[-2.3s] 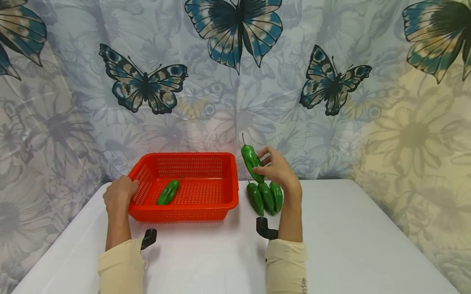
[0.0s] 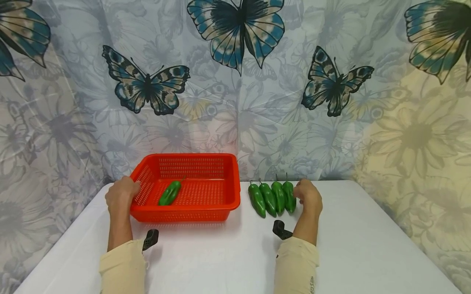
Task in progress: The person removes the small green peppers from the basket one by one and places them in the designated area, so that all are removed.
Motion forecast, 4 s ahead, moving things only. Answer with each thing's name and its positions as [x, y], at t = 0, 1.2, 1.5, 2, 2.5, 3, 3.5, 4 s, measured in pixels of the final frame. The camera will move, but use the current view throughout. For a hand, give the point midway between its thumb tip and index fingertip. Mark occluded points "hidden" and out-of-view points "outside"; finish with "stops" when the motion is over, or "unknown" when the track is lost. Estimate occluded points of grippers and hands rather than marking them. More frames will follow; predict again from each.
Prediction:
small green pepper: [170, 194] [170, 194] [170, 194] [169, 192] [171, 194] [176, 193] [181, 195] [190, 180]
right hand: [303, 191] [208, 170] [168, 188] [169, 202] [175, 205] [181, 206] [192, 200] [199, 181]

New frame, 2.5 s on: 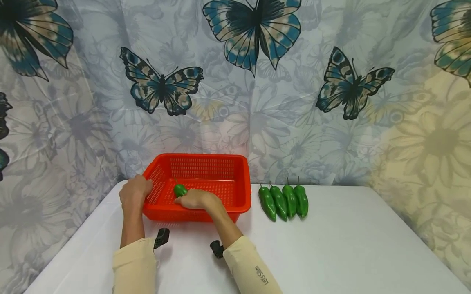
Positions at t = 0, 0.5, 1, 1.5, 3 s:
small green pepper: [182, 194] [187, 194] [192, 195] [201, 180] [270, 165]
right hand: [186, 205] [191, 206] [202, 201] [209, 182] [280, 165]

